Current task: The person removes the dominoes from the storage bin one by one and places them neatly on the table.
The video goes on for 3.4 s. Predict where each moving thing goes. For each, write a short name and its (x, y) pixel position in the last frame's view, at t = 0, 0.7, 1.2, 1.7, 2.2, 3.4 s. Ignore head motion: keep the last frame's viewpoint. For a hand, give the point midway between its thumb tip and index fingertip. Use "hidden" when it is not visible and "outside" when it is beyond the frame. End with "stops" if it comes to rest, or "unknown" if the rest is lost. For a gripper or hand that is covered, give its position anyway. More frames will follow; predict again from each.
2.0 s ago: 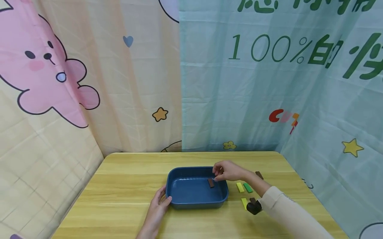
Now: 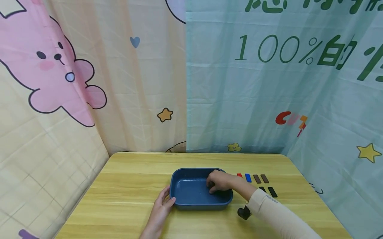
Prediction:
brown domino: hidden (210, 187) (213, 182) (217, 176) (225, 176) (256, 189)
right hand: (207, 192) (209, 194) (209, 189) (212, 184) (224, 179) (256, 192)

